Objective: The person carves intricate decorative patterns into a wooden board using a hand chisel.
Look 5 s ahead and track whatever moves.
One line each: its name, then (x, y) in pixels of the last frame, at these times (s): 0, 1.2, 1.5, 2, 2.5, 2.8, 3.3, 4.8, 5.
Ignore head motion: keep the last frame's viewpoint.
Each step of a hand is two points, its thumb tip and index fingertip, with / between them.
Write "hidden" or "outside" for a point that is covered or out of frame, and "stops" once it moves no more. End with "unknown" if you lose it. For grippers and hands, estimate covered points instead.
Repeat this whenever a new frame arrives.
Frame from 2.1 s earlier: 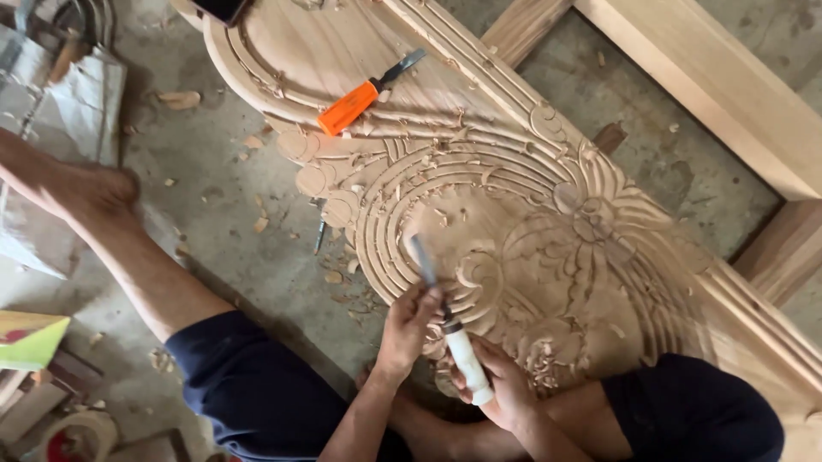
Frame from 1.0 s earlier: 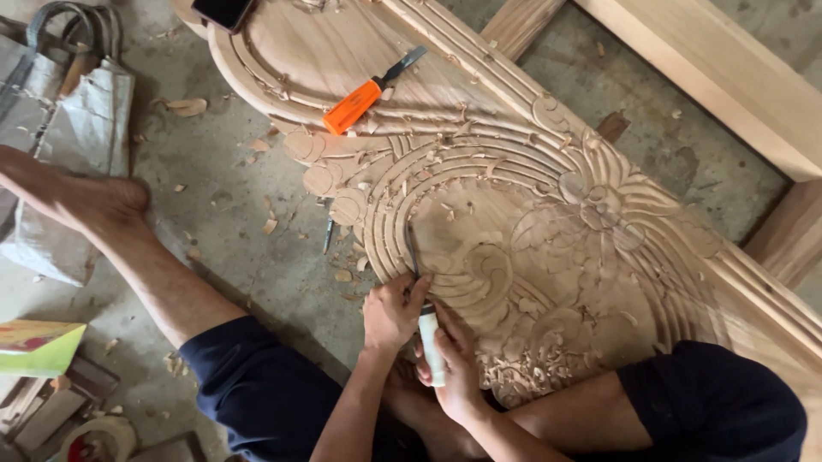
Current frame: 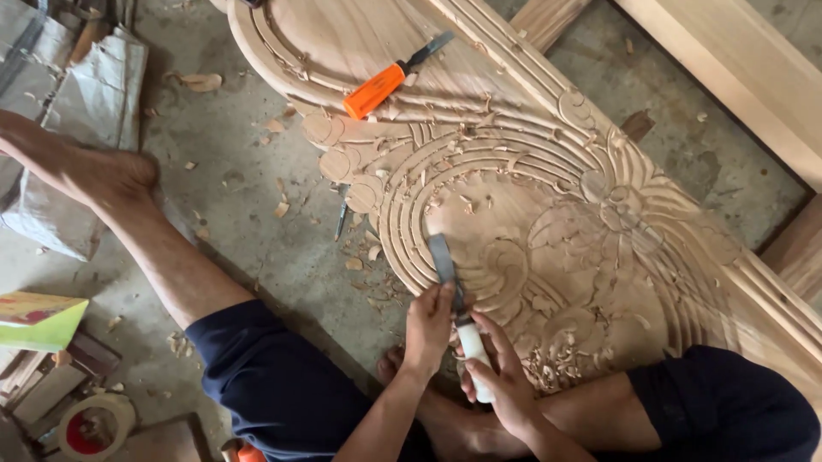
white-handled chisel: (462, 317) (438, 315) (447, 310) (442, 300) (452, 304) (450, 311) (454, 303) stops
left hand: (451, 286)/(464, 294) (425, 273)/(438, 287) (436, 271)/(448, 289) (423, 274)/(437, 290) (442, 268)/(446, 286) (439, 269)/(445, 281) (441, 266)/(439, 288) (434, 266)/(444, 287) (435, 262)/(443, 285)
right hand: (466, 364)/(475, 314) (450, 342)/(450, 300) (455, 340)/(460, 298) (450, 355)/(452, 304) (462, 341)/(460, 298) (462, 339)/(458, 297) (462, 340)/(460, 297) (451, 341)/(453, 299) (457, 334)/(453, 292)

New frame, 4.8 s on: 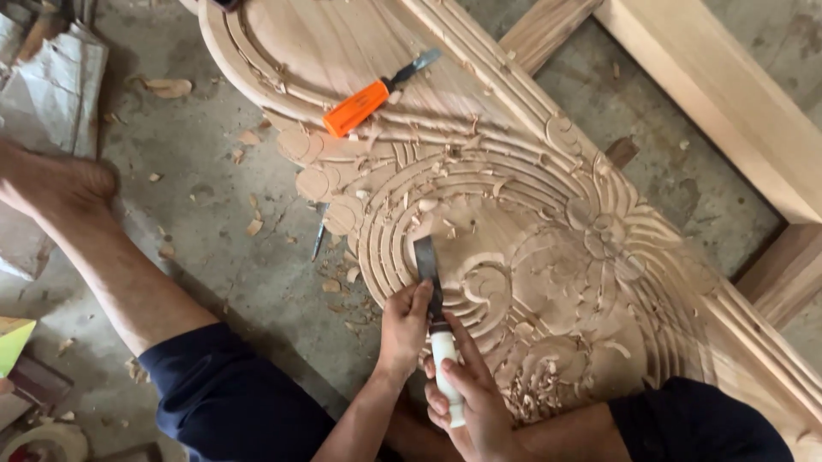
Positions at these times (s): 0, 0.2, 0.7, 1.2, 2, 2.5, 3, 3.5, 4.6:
white-handled chisel: (438, 327) (441, 324) (445, 302) (433, 340) (452, 291) (457, 352) (477, 318) (456, 331) (448, 314)
left hand: (427, 284)/(437, 305) (428, 279)/(435, 302) (425, 265)/(442, 280) (411, 297)/(418, 310) (419, 253)/(433, 266) (391, 303)/(388, 287) (435, 325)/(442, 307) (441, 302)/(431, 320) (432, 275)/(431, 283)
right hand: (445, 365)/(447, 319) (451, 358)/(447, 312) (461, 347)/(450, 299) (445, 383)/(446, 328) (479, 322)/(462, 279) (475, 398)/(473, 332) (477, 361)/(482, 316) (469, 371)/(469, 337) (457, 355)/(461, 322)

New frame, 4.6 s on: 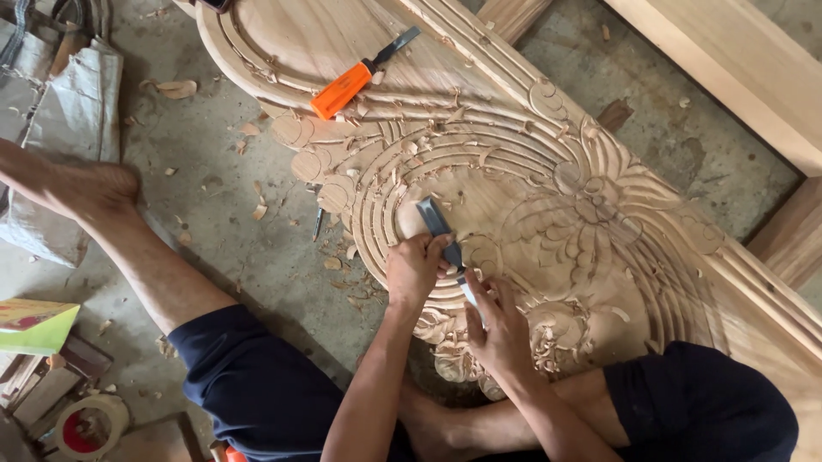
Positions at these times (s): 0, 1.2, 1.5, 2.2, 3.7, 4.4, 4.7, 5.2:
white-handled chisel: (459, 269) (444, 283) (444, 283) (441, 271) (543, 196) (604, 170) (646, 163) (646, 181)
left hand: (441, 235)/(442, 245) (427, 252)/(426, 269) (427, 248)/(427, 266) (430, 235)/(433, 244) (446, 297)/(448, 280) (435, 293)/(443, 274) (432, 288)/(424, 255) (454, 298)/(429, 253)
right hand: (470, 308)/(469, 273) (451, 328)/(459, 291) (452, 326)/(459, 289) (446, 313)/(457, 277) (556, 232)/(526, 210) (624, 193)/(578, 187) (658, 186)/(617, 175) (644, 208)/(616, 193)

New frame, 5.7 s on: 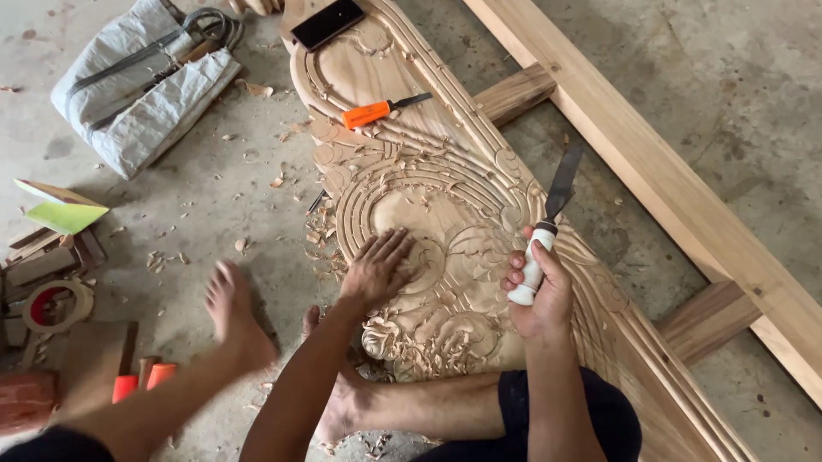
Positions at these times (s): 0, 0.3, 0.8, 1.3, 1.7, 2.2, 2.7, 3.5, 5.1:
white-handled chisel: (548, 225) (543, 227) (485, 220) (567, 214) (745, 258) (789, 346) (794, 352) (765, 380) (788, 205)
left hand: (419, 272)/(411, 234) (397, 198)/(389, 190) (354, 141)/(350, 124) (449, 208)/(432, 175) (520, 314)/(540, 298) (445, 245)/(446, 218) (444, 251)/(457, 221) (436, 265)/(450, 237) unknown
right hand: (538, 246)/(529, 233) (535, 247)/(527, 233) (480, 243)/(480, 231) (539, 240)/(550, 230) (696, 288)/(721, 271) (726, 357)/(766, 357) (732, 362)/(780, 367) (713, 388)/(735, 402) (766, 253)/(786, 246)

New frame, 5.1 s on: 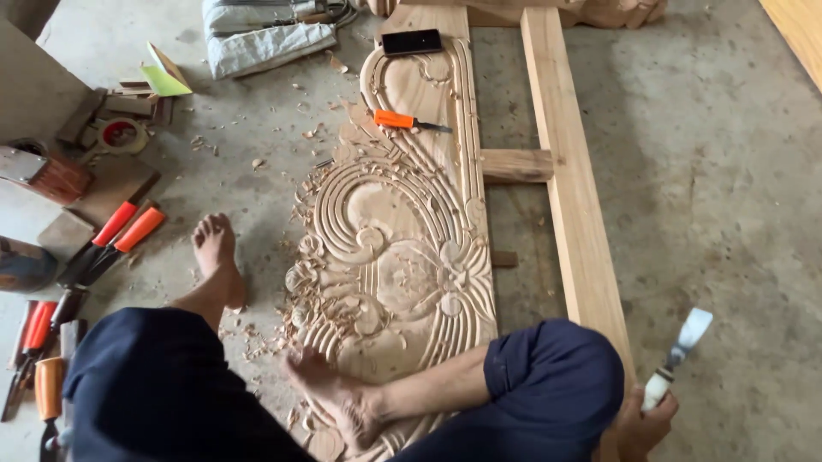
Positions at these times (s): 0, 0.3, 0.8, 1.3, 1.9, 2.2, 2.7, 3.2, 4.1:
white-handled chisel: (670, 363) (667, 362) (645, 348) (669, 346) (469, 313) (468, 313) (471, 310) (470, 306) (509, 293)
right hand: (633, 391)/(653, 395) (632, 385)/(654, 390) (615, 371)/(636, 373) (645, 363)/(646, 371) (485, 327)/(481, 320) (481, 336)/(478, 321) (481, 332)/(480, 319) (481, 325)/(480, 312) (508, 321)/(507, 309)

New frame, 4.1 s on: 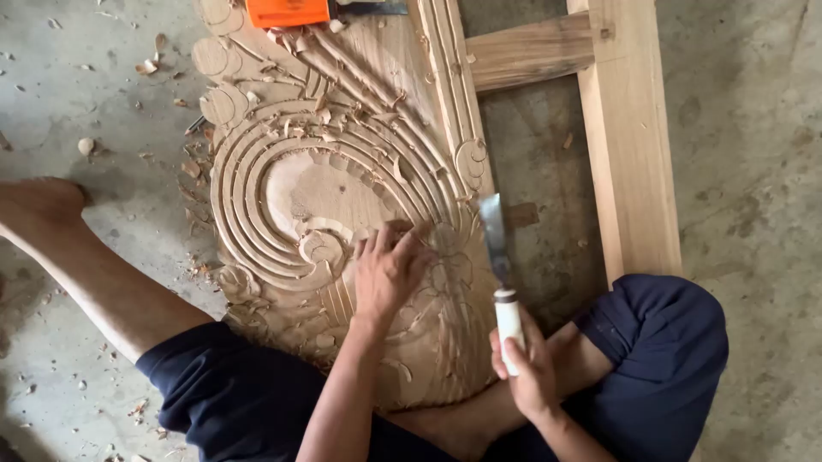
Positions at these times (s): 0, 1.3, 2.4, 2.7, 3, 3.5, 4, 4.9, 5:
white-handled chisel: (503, 287) (458, 314) (453, 318) (460, 315) (463, 308) (454, 301) (462, 295) (447, 306) (436, 275)
left hand: (441, 255)/(422, 241) (439, 277)/(446, 285) (429, 281)/(431, 280) (441, 280)/(444, 286) (443, 277)/(445, 288) (435, 266)/(440, 276) (435, 265)/(440, 279) (414, 252)/(416, 249) (412, 252)/(418, 251)
right hand: (506, 344)/(501, 305) (484, 345)/(473, 311) (471, 350)/(457, 314) (484, 345)/(469, 310) (487, 346)/(474, 311) (484, 330)/(470, 299) (533, 328)/(511, 311) (522, 301)/(493, 283) (522, 301)/(482, 287)

